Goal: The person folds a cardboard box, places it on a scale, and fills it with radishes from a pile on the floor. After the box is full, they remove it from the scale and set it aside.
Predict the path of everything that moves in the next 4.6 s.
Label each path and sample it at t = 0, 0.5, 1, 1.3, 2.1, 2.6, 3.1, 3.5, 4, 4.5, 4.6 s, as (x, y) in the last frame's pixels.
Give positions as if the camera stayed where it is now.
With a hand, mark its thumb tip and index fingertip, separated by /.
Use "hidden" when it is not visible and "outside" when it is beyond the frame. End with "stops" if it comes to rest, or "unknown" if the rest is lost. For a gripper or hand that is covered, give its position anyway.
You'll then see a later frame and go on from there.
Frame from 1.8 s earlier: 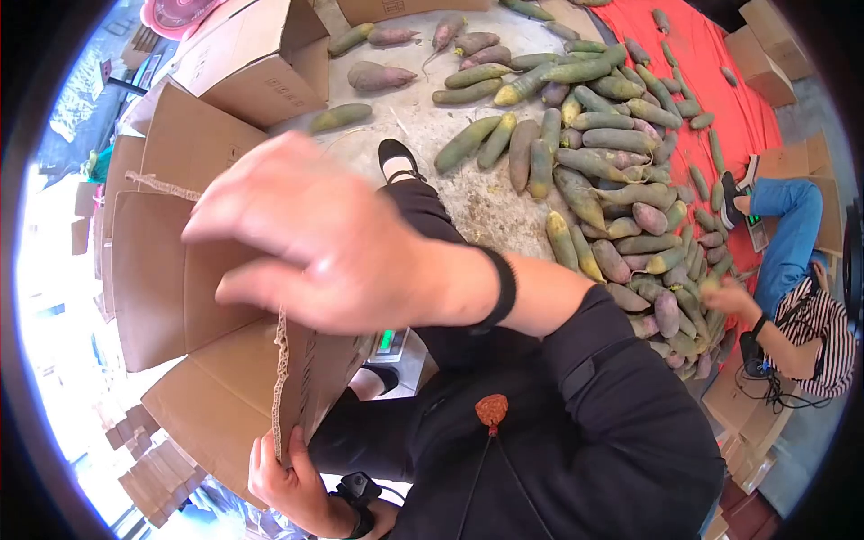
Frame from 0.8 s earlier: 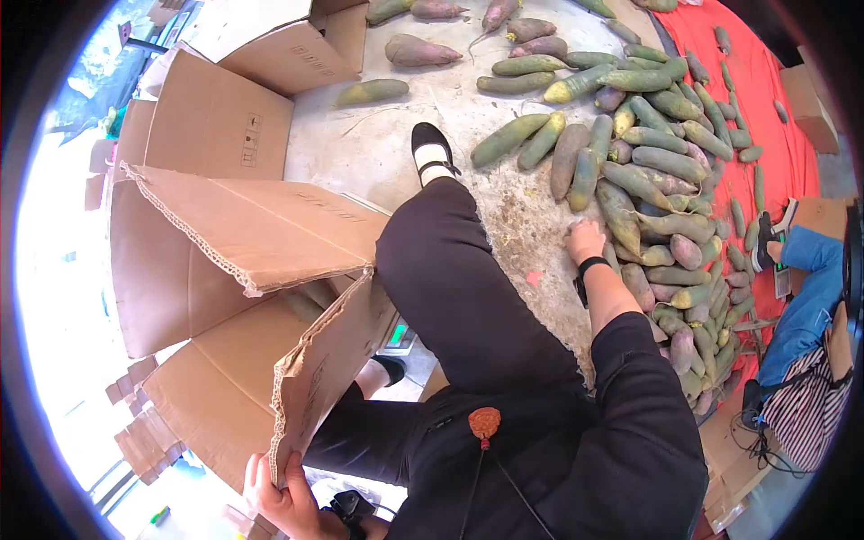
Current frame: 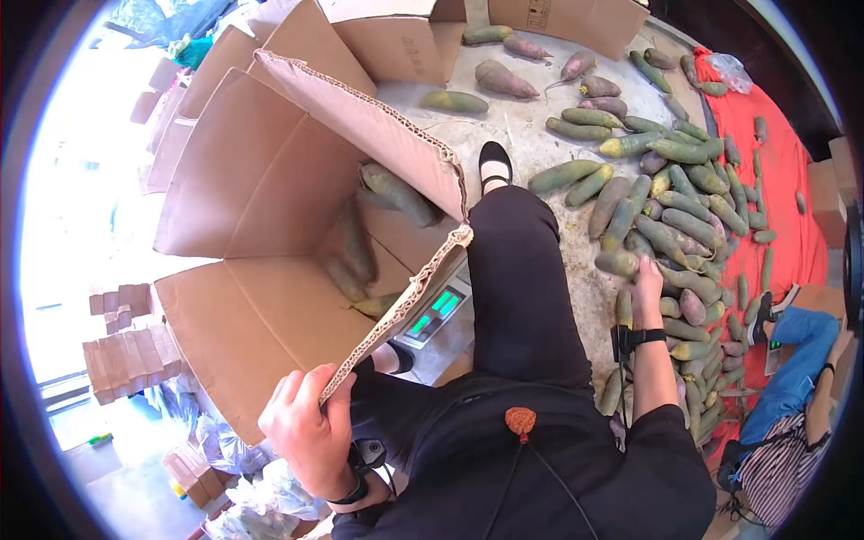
open cardboard box: (311, 243) (346, 247) (347, 256) (366, 251) (370, 238) (342, 234) (343, 252) (353, 266) (366, 247) (369, 231) (371, 231)
yellow-green radish: (618, 263) (548, 58) hidden hidden hidden hidden hidden hidden hidden hidden hidden
long brownish-green radish: (691, 283) (691, 283) (691, 283) (691, 283) (694, 284) (679, 263) (670, 104) hidden hidden hidden hidden
right hand: (643, 256)/(633, 256) (780, 137)/(742, 181) (544, 229)/(539, 204) (620, 215)/(623, 209) (656, 287)/(657, 288) (701, 252)/(690, 261) (812, 287)/(746, 295) (563, 215)/(570, 177) (636, 292)/(640, 291) (612, 329)/(631, 323) (613, 331)/(631, 325)

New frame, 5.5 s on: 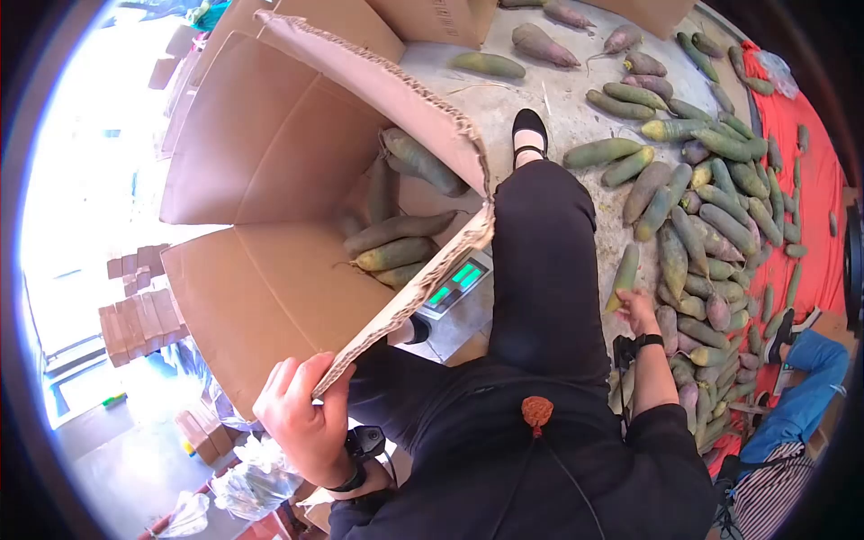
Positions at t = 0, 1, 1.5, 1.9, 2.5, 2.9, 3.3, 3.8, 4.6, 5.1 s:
open cardboard box: (324, 209) (334, 226) (338, 223) (346, 218) (348, 220) (343, 226) (330, 226) (341, 236) stops
short pale green radish: hidden (698, 311) (698, 311) (700, 306) (697, 314) (679, 294) (721, 197) hidden hidden hidden
left hand: (348, 365)/(328, 364) (349, 366)/(325, 359) (335, 358)/(316, 339) (350, 356)/(326, 354) (339, 357)/(315, 349) (341, 361)/(320, 354) (352, 372)/(328, 362) (343, 368)/(320, 353) (286, 421)/(274, 404) (254, 420)/(245, 408)
right hand: (619, 292)/(621, 289) (632, 198)/(637, 201) (650, 331)/(648, 330) (685, 297)/(679, 299) (667, 313)/(669, 318) (657, 296)/(657, 299) (699, 228)/(691, 199) (597, 219)/(588, 183) (606, 330)/(608, 342) (602, 314)/(607, 319)

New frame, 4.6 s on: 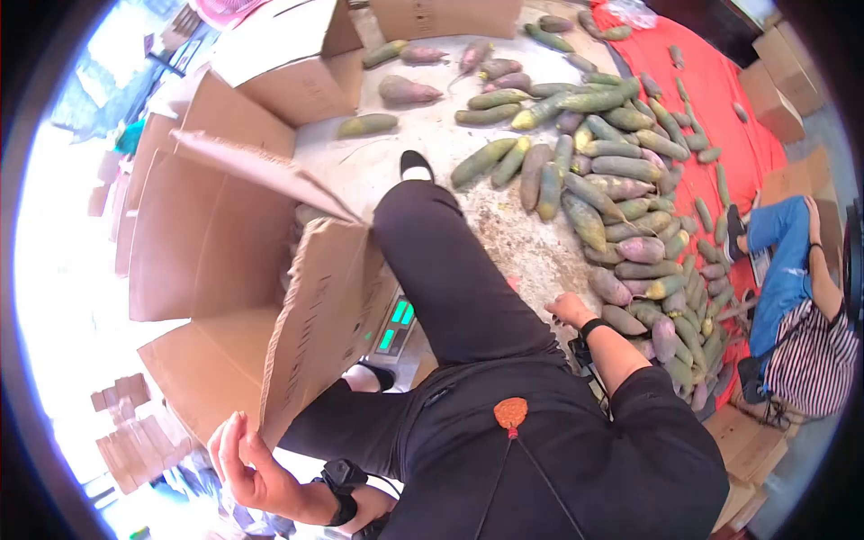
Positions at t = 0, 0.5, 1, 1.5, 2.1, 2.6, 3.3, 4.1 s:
green radish: hidden hidden hidden (601, 359) (599, 356) (618, 349) (551, 193) hidden
left hand: (246, 427)/(235, 416) (231, 452)/(223, 444) (224, 458)/(221, 442) (222, 447)/(213, 431) (221, 435)/(219, 419) (243, 423)/(240, 409) (293, 424)/(269, 415) (269, 419)/(260, 410)
right hand: (545, 307)/(554, 317) (537, 296)/(543, 298) (531, 300)/(541, 304) (574, 326)/(574, 325) (605, 360)/(611, 356) (617, 370)/(618, 362) (617, 182)/(609, 170) (548, 232)/(549, 226)

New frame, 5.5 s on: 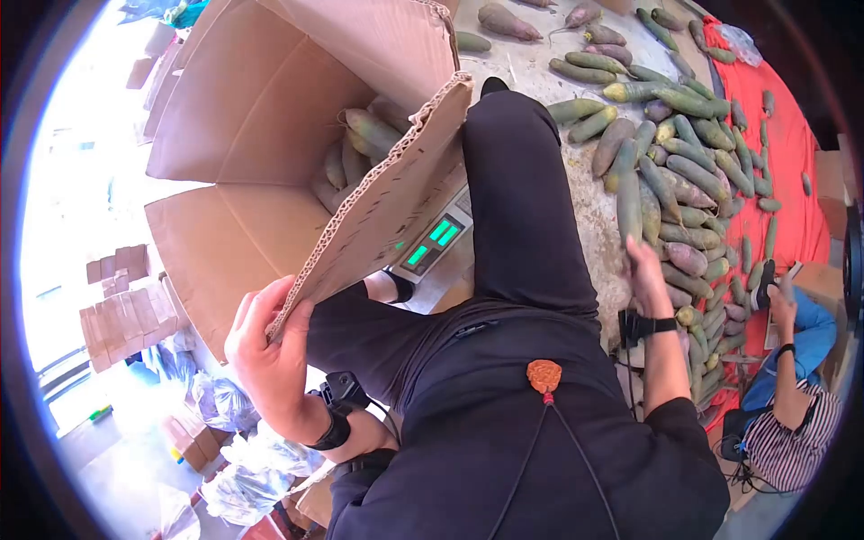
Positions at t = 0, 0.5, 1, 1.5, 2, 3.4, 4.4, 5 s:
open cardboard box: (311, 162) (314, 182) (324, 169) (323, 178) (314, 170) (319, 172) (315, 174) (321, 185)
long green radish: (629, 205) (401, 32) hidden hidden hidden hidden hidden hidden
large purple-grey radish: hidden hidden hidden hidden hidden hidden outside (395, 172)
left hand: (304, 304)/(288, 285) (299, 306)/(286, 289) (282, 304)/(272, 285) (286, 301)/(274, 286) (282, 299)/(264, 283) (291, 306)/(271, 284) (300, 311)/(289, 292) (295, 305)/(290, 292)
right hand: (629, 235)/(626, 249) (499, 22)/outside (590, 228)/(589, 226) (603, 259)/(602, 260) (611, 217)/(613, 215) (550, 231)/(569, 221) unknown

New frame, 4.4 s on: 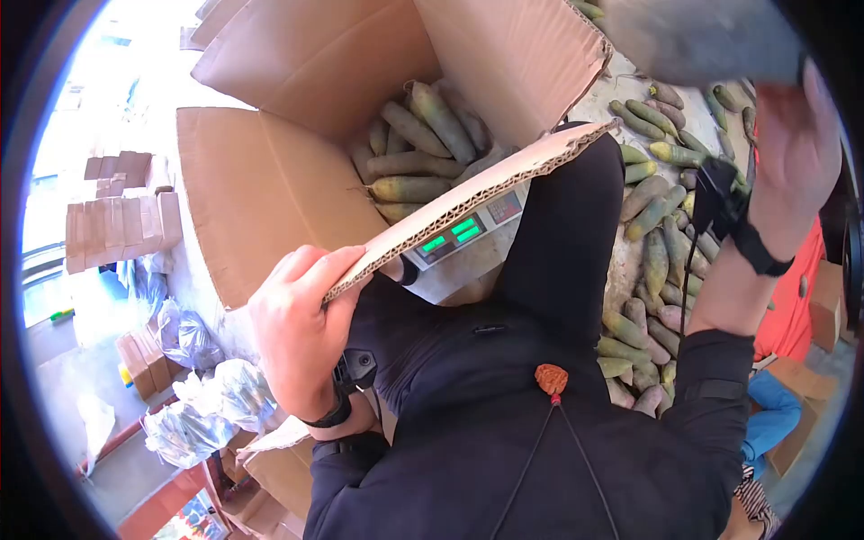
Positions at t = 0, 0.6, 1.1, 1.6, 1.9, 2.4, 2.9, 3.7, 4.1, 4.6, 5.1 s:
open cardboard box: (385, 135) (383, 153) (391, 154) (389, 155) (382, 155) (403, 149) (428, 120) (365, 142) (364, 135) (313, 109) (173, 213)
large purple-grey radish: (702, 38) (448, 156) stops
left hand: (355, 277)/(350, 253) (353, 270)/(350, 254) (353, 275)/(350, 256) (351, 274)/(342, 247) (329, 298)/(312, 265) (222, 329)/(219, 315) (176, 254)/(166, 226) (212, 220)/(225, 222) (208, 211)/(223, 210) (175, 182)/(190, 179) (116, 295)/(124, 290)

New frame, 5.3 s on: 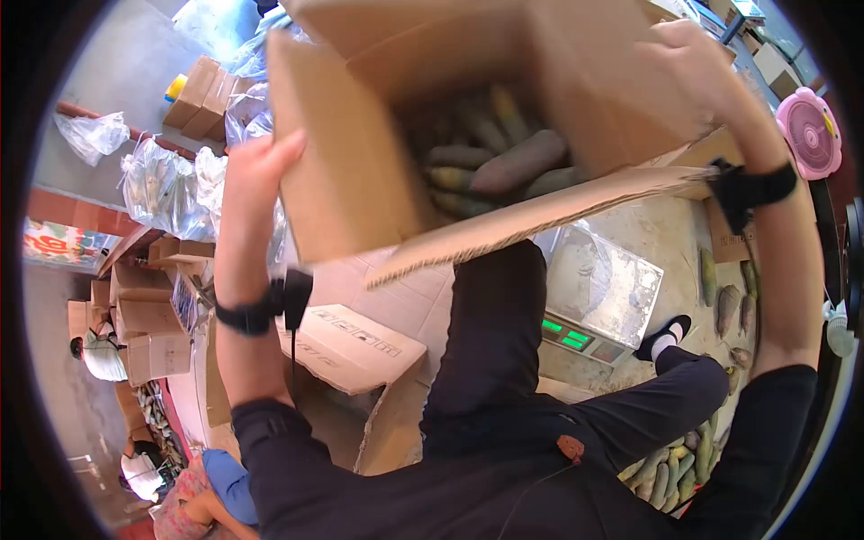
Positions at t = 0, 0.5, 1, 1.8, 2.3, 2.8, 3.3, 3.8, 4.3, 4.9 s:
open cardboard box: (486, 135) (353, 261) (355, 283) hidden hidden hidden hidden (421, 319) stops
open cardboard box: (706, 130) (706, 130) (706, 130) (727, 129) (705, 132) (680, 154) (672, 146) (671, 165) (682, 225) (692, 268)
left hand: (296, 141)/(305, 152) (278, 348)/(271, 369) (274, 291)/(271, 294) (738, 149)/(747, 123) (720, 130)/(719, 115) (690, 157)/(688, 147) (694, 134)/(697, 123) (712, 139)/(708, 129) (722, 257)/(720, 246) (699, 368)/(705, 362)
right hand: (640, 53)/(648, 56) (427, 164)/(437, 164) (625, 215)/(621, 217) (673, 310)/(676, 304) (677, 306)/(682, 299) (657, 301)/(658, 299) (663, 306)/(661, 302) (658, 307)/(655, 298) (623, 322)/(621, 306) (599, 362)/(603, 344)

